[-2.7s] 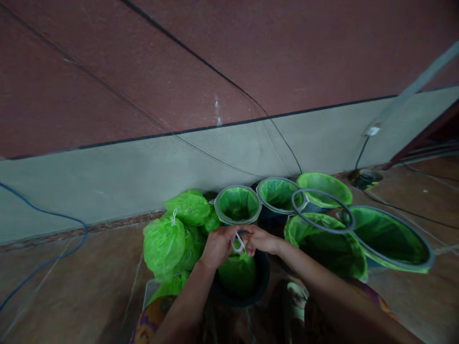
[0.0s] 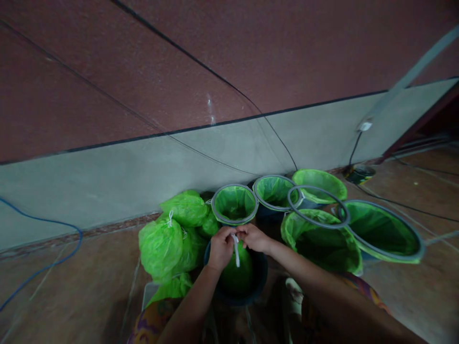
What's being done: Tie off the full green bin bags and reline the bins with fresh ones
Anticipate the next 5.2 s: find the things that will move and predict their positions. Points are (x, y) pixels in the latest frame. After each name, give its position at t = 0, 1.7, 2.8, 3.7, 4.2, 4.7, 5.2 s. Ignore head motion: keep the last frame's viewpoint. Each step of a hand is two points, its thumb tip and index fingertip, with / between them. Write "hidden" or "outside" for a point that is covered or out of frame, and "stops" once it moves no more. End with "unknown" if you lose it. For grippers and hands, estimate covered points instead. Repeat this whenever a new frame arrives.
full green bin bag with white drawstring: (236, 270) (235, 270) (151, 225) (166, 219) (176, 216) stops
empty green bin bag: (171, 289) (171, 289) (171, 289) (199, 258) (229, 226) (251, 256) (272, 253)
left hand: (232, 237)/(239, 234) (227, 234)/(229, 228) (168, 221)/(170, 214) unknown
right hand: (239, 238)/(234, 242) (231, 266)/(222, 226) unknown

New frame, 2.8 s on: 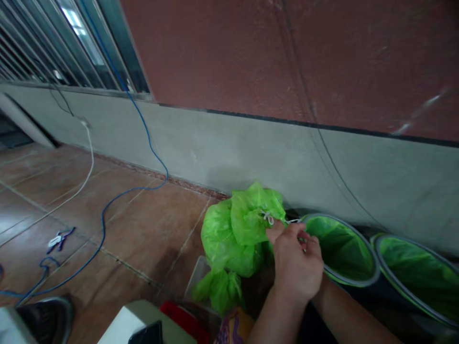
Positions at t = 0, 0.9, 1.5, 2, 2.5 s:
full green bin bag with white drawstring: (256, 214) (277, 219) (292, 223) stops
empty green bin bag: (220, 288) (304, 303) outside outside outside

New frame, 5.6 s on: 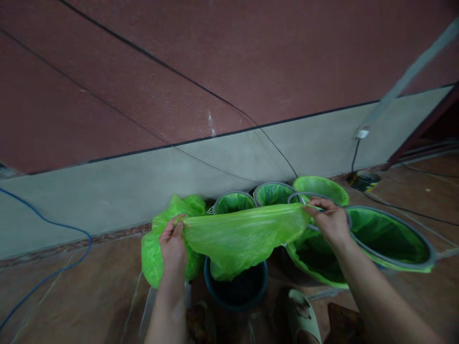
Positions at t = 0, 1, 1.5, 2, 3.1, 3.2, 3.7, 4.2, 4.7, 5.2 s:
empty green bin bag: (242, 239) (237, 259) (229, 252) (202, 250) (237, 257) (237, 257) (234, 255) (242, 267) (241, 264) (237, 265)
left hand: (185, 222)/(184, 217) (246, 230)/(248, 226) (204, 218)/(207, 218) (138, 231)/(140, 235) (228, 235)/(232, 236) (230, 234)/(229, 241) (221, 230)/(216, 242) (250, 253)/(250, 236) (245, 245)/(245, 229) (250, 252)/(253, 237)
right hand: (304, 206)/(308, 206) (246, 234)/(242, 220) (253, 240)/(243, 234) (266, 240)/(262, 243) (255, 240)/(246, 229) (252, 240)/(248, 232) (258, 229)/(257, 238) (248, 237)/(244, 250) (255, 228)/(254, 231) (252, 241)/(253, 244)

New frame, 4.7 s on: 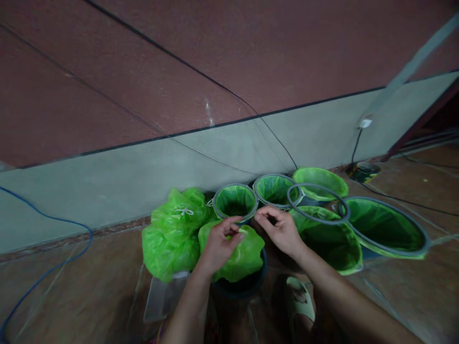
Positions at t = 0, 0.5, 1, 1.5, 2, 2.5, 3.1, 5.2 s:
empty green bin bag: (240, 254) (237, 255) (248, 241) (255, 221) (253, 196) (250, 201) (253, 203) (250, 277)
left hand: (244, 236)/(244, 220) (249, 242)/(253, 228) (229, 243)/(232, 240) (207, 237)/(204, 226) (201, 224)/(198, 221) (191, 217)/(188, 213) (181, 219)/(181, 215) (179, 272)/(190, 274)
right hand: (254, 218)/(254, 221) (252, 232)/(252, 234) (286, 204)/(288, 205) (328, 188)/(330, 189) (323, 188)/(327, 190) (319, 188)/(321, 191) (318, 188)/(321, 191) outside

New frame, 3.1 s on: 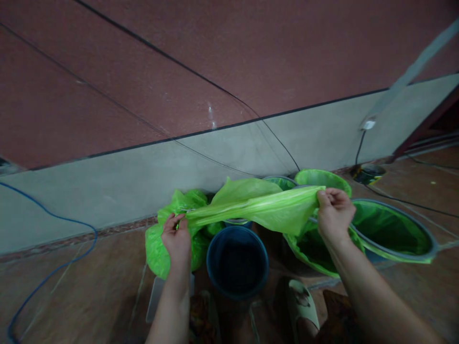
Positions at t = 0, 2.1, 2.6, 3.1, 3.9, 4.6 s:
empty green bin bag: (255, 204) (252, 278) (281, 325) outside (281, 298) (309, 287)
left hand: (184, 219)/(184, 216) (181, 272)/(192, 275) outside outside/(162, 326) (183, 303)/(175, 268) (207, 285)/(210, 276)
right hand: (320, 191)/(323, 193) outside outside (291, 282)/(276, 286) (382, 263)/(357, 225) outside/(434, 332)

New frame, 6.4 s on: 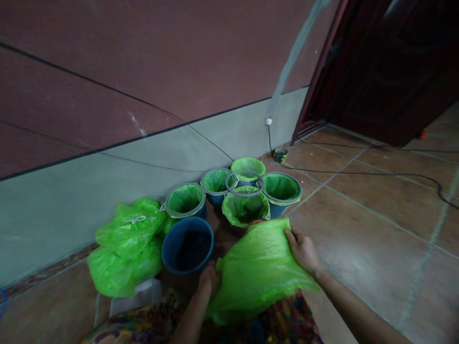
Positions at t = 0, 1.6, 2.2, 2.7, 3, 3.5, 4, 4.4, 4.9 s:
empty green bin bag: (258, 269) (294, 255) (243, 240) (179, 226) (167, 229) (171, 248) (182, 247) (184, 249) (182, 255)
left hand: (218, 269)/(216, 266) (242, 255)/(238, 247) (190, 264)/(194, 250) (106, 253)/(116, 248) (107, 254)/(111, 255) (145, 257)/(146, 239) unknown
right hand: (285, 231)/(282, 235) (340, 235)/(339, 245) (303, 221)/(298, 219) (229, 195)/(231, 196) (213, 196)/(213, 201) (200, 244)/(194, 241) (182, 244)/(186, 245) (197, 242)/(194, 238) (177, 232)/(183, 235)

